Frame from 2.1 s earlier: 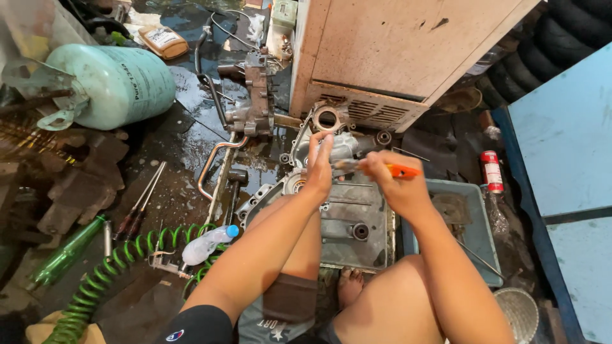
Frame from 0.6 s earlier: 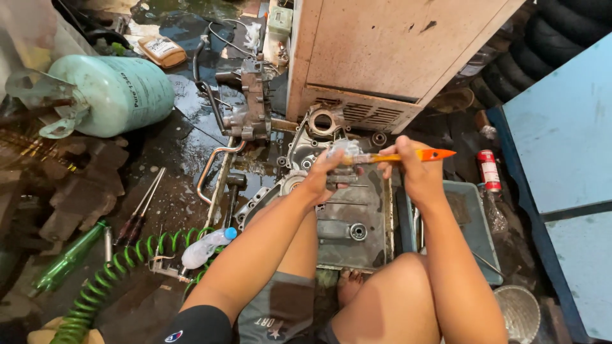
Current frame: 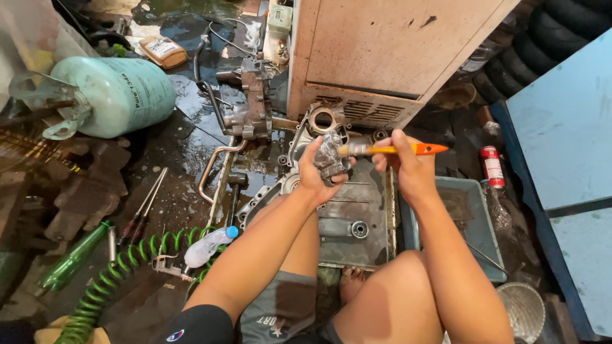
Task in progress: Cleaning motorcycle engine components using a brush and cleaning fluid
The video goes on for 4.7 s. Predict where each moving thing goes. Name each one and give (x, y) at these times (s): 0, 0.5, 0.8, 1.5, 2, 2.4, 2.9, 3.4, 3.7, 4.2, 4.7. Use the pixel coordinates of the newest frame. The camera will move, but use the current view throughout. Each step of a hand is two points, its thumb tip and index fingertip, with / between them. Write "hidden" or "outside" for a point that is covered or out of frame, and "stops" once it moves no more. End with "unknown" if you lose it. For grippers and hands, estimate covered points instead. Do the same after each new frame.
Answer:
orange-handled paintbrush: (390, 150) (395, 143) (406, 149) (380, 158) (376, 152) (370, 163) (368, 166) (375, 158) (381, 154) (381, 154) (375, 160)
small silver metal engine part: (331, 158) (336, 157) (340, 154) stops
left hand: (316, 134)/(340, 143) (330, 135)/(343, 140) (356, 168)/(338, 145) (349, 163)/(333, 146) (342, 171)/(332, 150) (340, 171)/(332, 151) (342, 173)/(332, 152) (350, 168)/(331, 150) (343, 158)/(333, 146) (336, 143)/(331, 145) (337, 142)/(329, 145)
right hand: (399, 130)/(379, 142) (409, 129)/(386, 138) (417, 132)/(397, 142) (372, 149)/(364, 156) (365, 146)/(359, 160) (356, 151)/(357, 174) (357, 154)/(361, 178) (367, 148)/(364, 168) (382, 140)/(372, 151) (376, 144)/(367, 153) (371, 147)/(364, 160)

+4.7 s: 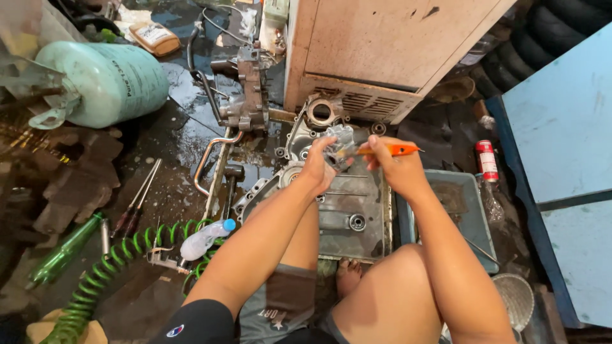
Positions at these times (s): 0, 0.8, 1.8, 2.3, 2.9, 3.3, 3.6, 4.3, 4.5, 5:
orange-handled paintbrush: (377, 151) (371, 154) (360, 159) (381, 148) (381, 154) (387, 150) (382, 160) (382, 158) (385, 157) (386, 154)
small silver metal engine part: (340, 145) (326, 137) (320, 137) (326, 135) (326, 135) (321, 132) (332, 145) (327, 144) (329, 145) (332, 146)
left hand: (337, 133)/(329, 137) (337, 129)/(322, 134) (324, 128)/(311, 138) (331, 129)/(328, 130) (315, 130)/(326, 127) (297, 118)/(328, 125) (313, 122)/(343, 129) (307, 122)/(334, 129) (311, 122)/(333, 135) (311, 118)/(345, 127)
right hand: (372, 138)/(365, 151) (362, 144)/(358, 161) (345, 150)/(347, 170) (378, 136)/(368, 146) (381, 137)/(367, 147) (388, 137)/(372, 145) (372, 148)/(364, 160) (374, 146)/(370, 166) stops

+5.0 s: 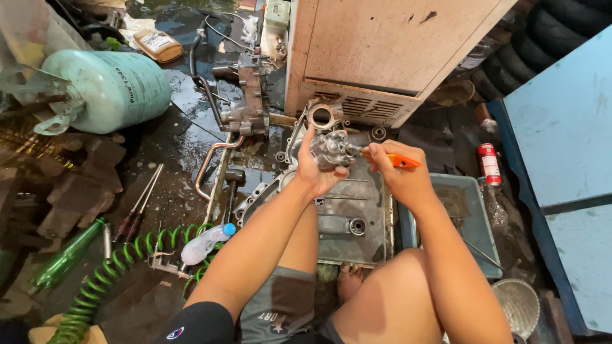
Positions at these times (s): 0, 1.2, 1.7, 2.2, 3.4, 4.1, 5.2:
orange-handled paintbrush: (383, 157) (371, 160) (377, 159) (374, 158) (373, 157) (382, 157) (383, 158)
small silver metal engine part: (331, 150) (340, 154) (344, 157) (345, 157) (341, 161) (342, 156) (350, 159)
left hand: (310, 123)/(344, 131) (359, 164)/(344, 142) (363, 173)/(344, 148) (365, 173)/(345, 150) (361, 172)/(353, 150) (356, 170)/(346, 145) (358, 176)/(352, 147)
right hand: (368, 147)/(366, 168) (362, 152)/(360, 168) (369, 147)/(371, 169) (361, 153)/(360, 162) (362, 161)/(361, 159) (368, 153)/(367, 161) (365, 153)/(365, 167)

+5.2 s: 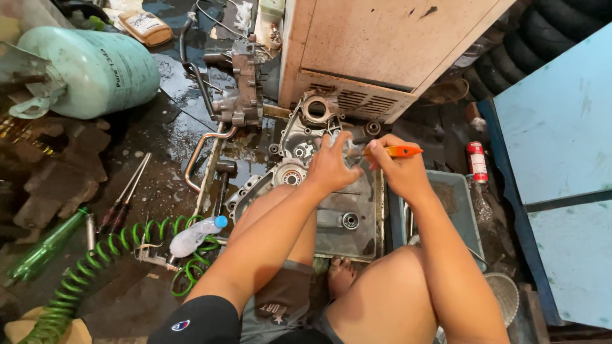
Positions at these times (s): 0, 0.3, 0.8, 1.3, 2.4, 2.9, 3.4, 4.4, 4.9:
orange-handled paintbrush: (384, 151) (381, 154) (397, 141) (406, 144) (410, 147) (404, 143) (399, 153) (398, 148) (398, 147)
left hand: (357, 169)/(351, 139) (354, 169)/(349, 141) (357, 165)/(347, 135) (356, 171)/(360, 136) (352, 157)/(355, 130) (340, 134)/(350, 131) (341, 137)/(348, 138) (346, 143)/(345, 149) (342, 145)/(339, 145)
right hand: (366, 145)/(366, 159) (366, 149)/(366, 161) (390, 134)/(383, 142) (406, 133)/(395, 139) (402, 137)/(392, 146) (397, 134)/(386, 140) (389, 143)/(381, 154) (390, 139)/(385, 155) (392, 138)/(385, 147)

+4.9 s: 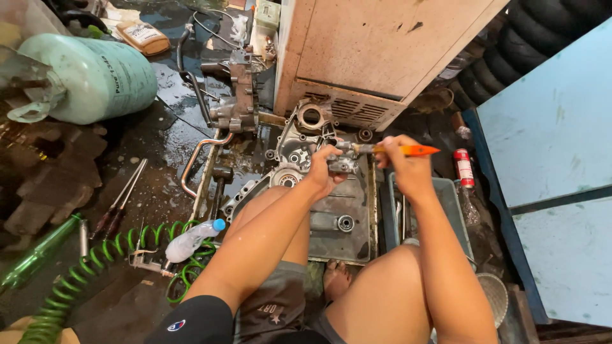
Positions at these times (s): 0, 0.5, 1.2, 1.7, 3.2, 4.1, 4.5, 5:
orange-handled paintbrush: (392, 149) (395, 148) (386, 153) (383, 154) (320, 156) (335, 148) (361, 133) (367, 135)
small silver metal engine part: (342, 159) (342, 158) (344, 158) (347, 157) (273, 140) (284, 134) (305, 141) (306, 146)
left hand: (340, 148)/(336, 148) (340, 141)/(345, 142) (342, 150)/(339, 147) (340, 130)/(338, 132) (276, 130)/(266, 119) (278, 120)/(275, 112) (308, 141)/(311, 122) (295, 129)/(310, 120)
right hand: (387, 140)/(380, 149) (398, 137)/(386, 143) (378, 144)/(371, 152) (373, 148)/(367, 155) (297, 147)/(292, 153) (322, 139)/(320, 155) (361, 121)/(348, 128) (360, 124)/(349, 133)

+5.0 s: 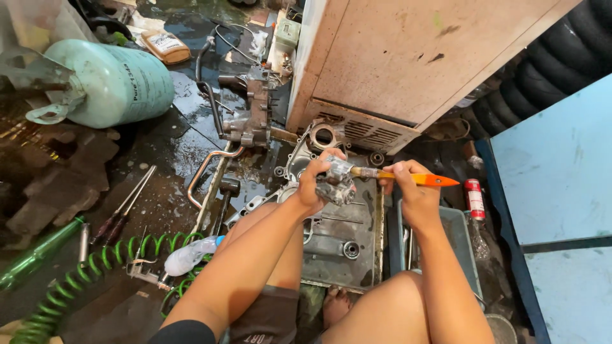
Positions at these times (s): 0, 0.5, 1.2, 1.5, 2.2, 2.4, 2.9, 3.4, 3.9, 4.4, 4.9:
orange-handled paintbrush: (402, 177) (391, 192) (392, 189) (390, 190) (397, 191) (397, 190) (393, 189) (401, 186) (404, 183) (372, 159) (180, 195)
small silver metal engine part: (337, 181) (337, 185) (338, 185) (339, 187) (341, 187) (338, 187) (338, 189) (342, 187) (340, 187) (321, 182) (125, 200)
left hand: (328, 164)/(342, 155) (323, 164)/(341, 160) (327, 164)/(339, 160) (329, 163)/(341, 160) (329, 163)/(338, 161) (331, 163)/(339, 160) (332, 164)/(339, 161) (332, 165)/(341, 163) (331, 165)/(342, 164) (301, 157)/(323, 160) (81, 188)/(125, 175)
right hand: (395, 166)/(382, 172) (379, 178)/(372, 191) (384, 179)/(374, 190) (379, 180)/(370, 191) (387, 180)/(377, 189) (386, 180)/(376, 188) (384, 180)/(374, 186) (391, 177)/(383, 186) (390, 176)/(379, 179) (381, 152)/(375, 156) (195, 232)/(186, 201)

